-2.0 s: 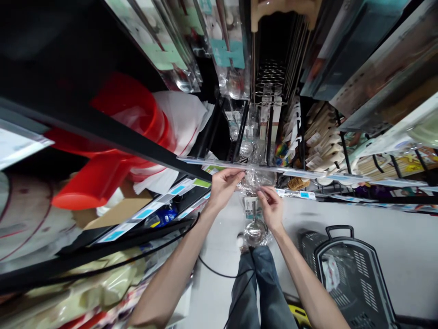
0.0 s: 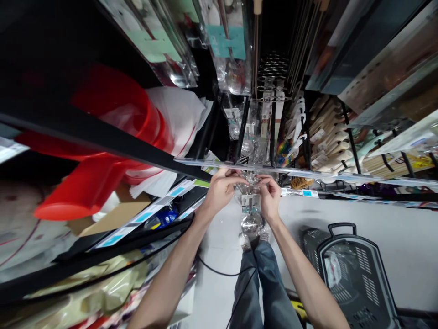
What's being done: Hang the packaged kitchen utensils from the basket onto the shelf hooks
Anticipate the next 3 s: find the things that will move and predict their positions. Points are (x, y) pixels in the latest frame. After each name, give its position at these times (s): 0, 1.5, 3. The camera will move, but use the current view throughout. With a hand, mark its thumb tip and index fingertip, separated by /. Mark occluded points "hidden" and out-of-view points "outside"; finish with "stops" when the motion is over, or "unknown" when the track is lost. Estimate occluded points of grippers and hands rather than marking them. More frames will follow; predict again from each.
packaged steel ladle: (251, 208) (246, 159) (248, 164)
left hand: (229, 182)/(250, 184) (212, 166)/(207, 174) (240, 162)/(234, 159)
right hand: (261, 185)/(258, 187) (247, 143)/(246, 137) (251, 174)/(246, 176)

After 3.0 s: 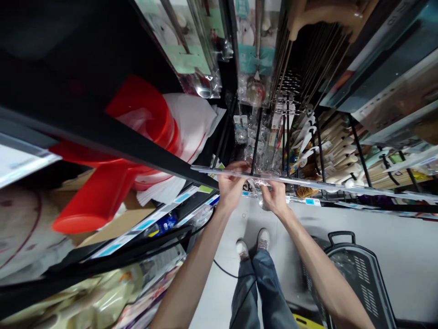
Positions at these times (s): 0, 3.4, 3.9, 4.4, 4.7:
bunch of packaged steel ladles: hidden hidden (319, 263) (340, 294) outside
left hand: (252, 171)/(245, 168) outside outside outside outside

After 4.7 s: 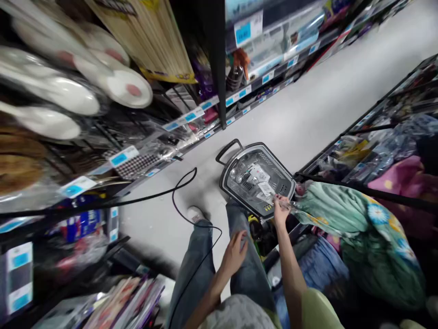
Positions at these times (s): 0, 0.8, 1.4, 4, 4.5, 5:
bunch of packaged steel ladles: (272, 197) (247, 230) (241, 248) outside hidden hidden
left hand: (245, 241)/(248, 233) (238, 233)/(245, 229) (248, 252)/(246, 235) unknown
right hand: (275, 198)/(280, 202) (247, 232)/(254, 229) (257, 224)/(248, 222) outside unknown

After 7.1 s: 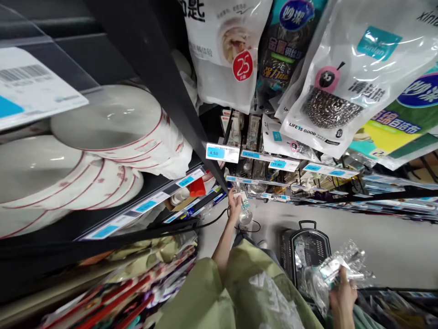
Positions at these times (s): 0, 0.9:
packaged steel ladle: (243, 205) (236, 199)

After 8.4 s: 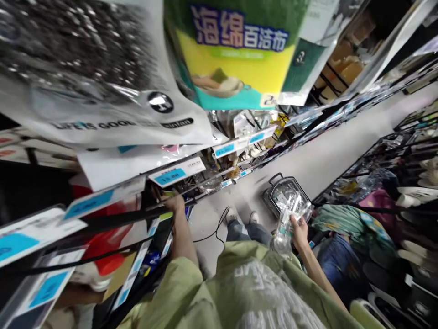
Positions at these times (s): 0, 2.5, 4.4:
bunch of packaged steel ladles: (289, 222) (297, 214) (274, 220)
packaged steel ladle: hidden (212, 214) (202, 194)
right hand: (291, 216)/(293, 214) (304, 205)/(300, 206) (279, 203)/(275, 206)

